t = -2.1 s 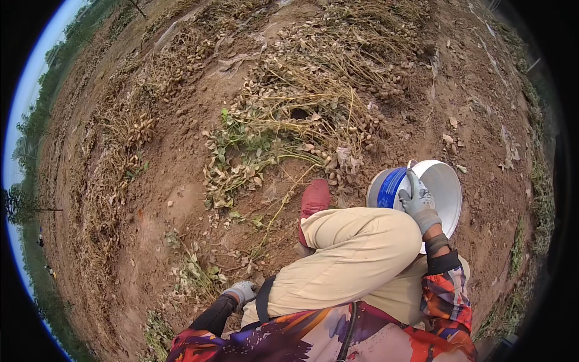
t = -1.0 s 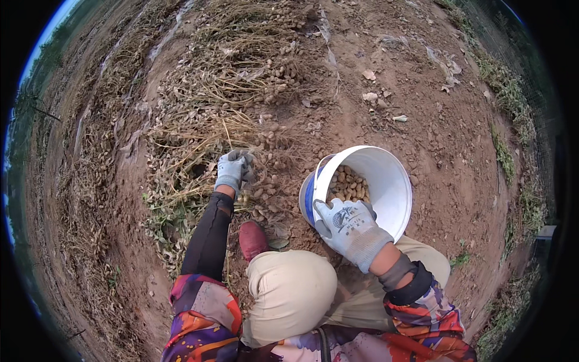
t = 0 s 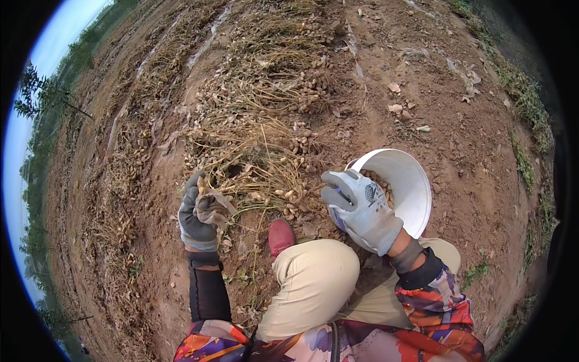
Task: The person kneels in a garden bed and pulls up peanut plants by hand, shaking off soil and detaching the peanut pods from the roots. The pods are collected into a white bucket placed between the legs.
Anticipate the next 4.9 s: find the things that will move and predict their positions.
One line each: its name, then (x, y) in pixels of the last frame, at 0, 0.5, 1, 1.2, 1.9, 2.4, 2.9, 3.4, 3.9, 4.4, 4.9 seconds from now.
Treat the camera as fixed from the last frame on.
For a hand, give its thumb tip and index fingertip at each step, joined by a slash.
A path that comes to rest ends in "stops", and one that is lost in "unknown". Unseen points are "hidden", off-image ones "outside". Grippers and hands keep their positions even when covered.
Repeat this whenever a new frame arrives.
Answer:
crumpled plastic film scrap: (214, 206) (343, 199) (348, 202) (304, 189) hidden hidden hidden hidden hidden hidden hidden
small dried peanut plant piece: hidden hidden hidden hidden hidden hidden (285, 141) (274, 117) (233, 149) (256, 158) (272, 166)
left hand: (192, 191)/(196, 178) (351, 166)/(357, 153) (339, 181)/(339, 183) (274, 161)/(290, 160) (183, 303)/(167, 294) (278, 197)/(291, 176) (287, 136)/(289, 136) (285, 113)/(289, 118) (250, 142)/(254, 142) (265, 156)/(266, 148) (266, 164)/(266, 152)
right hand: (328, 201)/(329, 181) (351, 168)/(350, 170) (376, 149)/(366, 154) (383, 152)/(378, 153) (364, 210)/(372, 201) (361, 214)/(370, 208) (378, 217)/(383, 205) (370, 213)/(375, 203) (375, 215)/(381, 208) (314, 193)/(318, 169) (291, 188)/(296, 178)

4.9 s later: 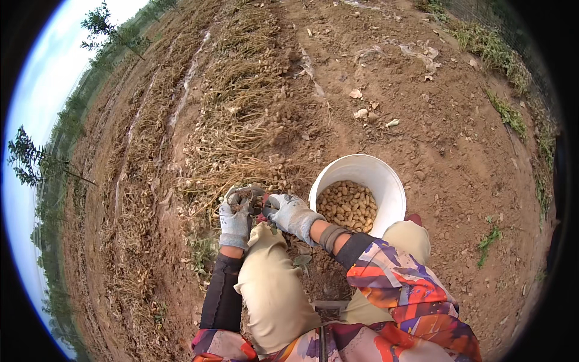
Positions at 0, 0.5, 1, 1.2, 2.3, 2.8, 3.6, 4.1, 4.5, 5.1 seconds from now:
small dried peanut plant piece: (246, 199) (112, 303) hidden hidden hidden hidden hidden hidden hidden hidden
leafy peanut plant with pods: (254, 207) (254, 207) (254, 207) (254, 207) (250, 174) (276, 183) (275, 184) (256, 188) (239, 193) (230, 201)
left hand: (242, 198)/(240, 189) (114, 302)/(114, 296) outside (232, 320)/(227, 315) (270, 194)/(255, 185) (286, 206)/(283, 192) (278, 207)/(286, 187) (295, 202)/(291, 197) (285, 206)/(279, 195) (280, 216)/(268, 203)
right hand: (264, 213)/(270, 205) (335, 209)/(337, 200) (342, 210)/(350, 198) (339, 219)/(345, 211) (342, 227)/(345, 218) (341, 222)/(345, 215) (305, 199)/(308, 175) (315, 201)/(305, 201) (289, 206)/(287, 205) (286, 213)/(279, 212)

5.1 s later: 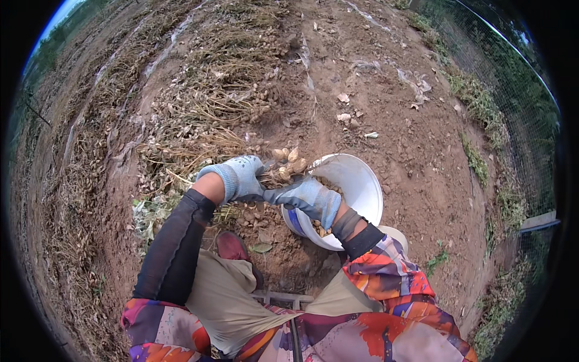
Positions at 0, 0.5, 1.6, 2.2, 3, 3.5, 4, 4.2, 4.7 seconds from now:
leafy peanut plant with pods: (269, 175) (280, 181) (305, 198) (321, 214) (311, 213) (305, 191) (311, 193) (333, 198) (334, 187)
left hand: (267, 199)/(253, 183) (269, 200)/(261, 186) (263, 218)/(260, 203) (268, 232)/(271, 218) (267, 232)/(276, 215) (280, 201)/(270, 191) (276, 205)/(269, 193) (281, 210)/(274, 196) (293, 190)/(287, 182)
right hand: (275, 198)/(265, 195) (284, 207)/(272, 202) (338, 182)/(335, 163) (303, 236)/(292, 211) (285, 216)/(286, 204) (312, 154)/(316, 155) (340, 181)/(335, 165) (313, 204)/(300, 183) (333, 174)/(326, 170)

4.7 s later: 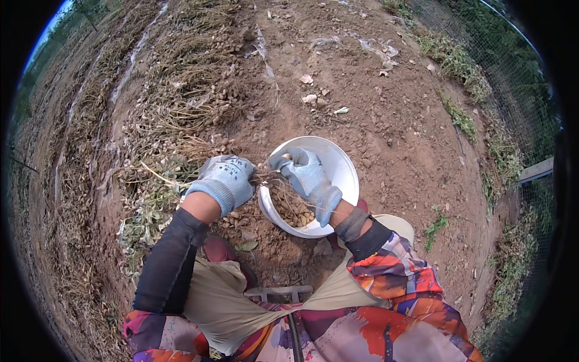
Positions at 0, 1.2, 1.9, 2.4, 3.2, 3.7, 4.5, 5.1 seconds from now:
leafy peanut plant with pods: (256, 177) (255, 200) (253, 202) (253, 199) (248, 185) (252, 184) (240, 166) (253, 173)
left hand: (245, 185)/(240, 178) (250, 213)/(245, 199) (246, 211)/(245, 198) (239, 207)/(241, 199) (241, 195)/(239, 182) (245, 193)/(245, 182) (240, 185)/(234, 172) (250, 186)/(240, 173)
right hand: (284, 160)/(276, 158) (267, 191)/(260, 192) (257, 197)/(260, 194) (260, 198)/(260, 188) (274, 162)/(268, 161) (263, 166)/(265, 164) (261, 184)/(259, 159) (293, 179)/(293, 168)

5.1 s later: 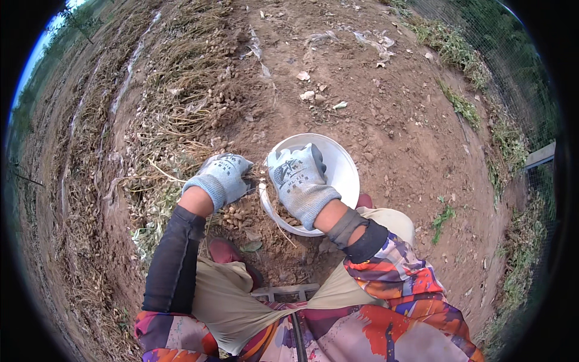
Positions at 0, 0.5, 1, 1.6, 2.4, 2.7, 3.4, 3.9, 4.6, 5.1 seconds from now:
leafy peanut plant with pods: (253, 174) (217, 156) (224, 158) (224, 176) (257, 162) (246, 158) (253, 161) (246, 168) (265, 176) (230, 155)
left hand: (250, 188)/(241, 175) (230, 170)/(225, 166) (236, 160)/(233, 159) (232, 144)/(228, 121) (250, 179)/(249, 164) (245, 176)/(250, 153) (261, 183)/(267, 158) (255, 188)/(263, 168) (270, 200)/(277, 189) (243, 176)/(246, 164)
right hand: (293, 178)/(293, 168) (244, 199)/(248, 171) (218, 198)/(218, 187) (234, 185)/(242, 184) (276, 182)/(279, 174) (261, 190)/(261, 178) (260, 189)/(257, 180) (259, 192)/(252, 186) (277, 193)/(279, 189) (298, 176)/(298, 155)

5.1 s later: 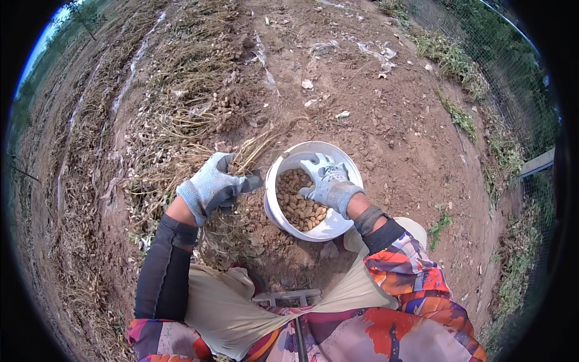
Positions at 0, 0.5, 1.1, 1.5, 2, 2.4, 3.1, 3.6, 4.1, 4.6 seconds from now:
leafy peanut plant with pods: (244, 159) (261, 169) (270, 175) (241, 156) (254, 163) (248, 145) (171, 134) (180, 146) (181, 149) (250, 164)
left hand: (257, 181)/(259, 169) (270, 188)/(264, 178) (274, 195)/(269, 185) (250, 182)/(256, 163) (267, 179)/(267, 172) (260, 168)/(265, 154) (192, 139)/(197, 138) (194, 135)/(205, 133) (198, 139)/(205, 138) (260, 183)/(264, 174)
right hand: (305, 183)/(305, 163) (300, 166)/(304, 161) (311, 175)/(309, 169) (286, 174)/(288, 167) (269, 182)/(274, 177) (271, 184)/(272, 180) (259, 185)/(248, 179) (235, 216)/(234, 211) (255, 204)/(252, 196) (278, 181)/(273, 174)

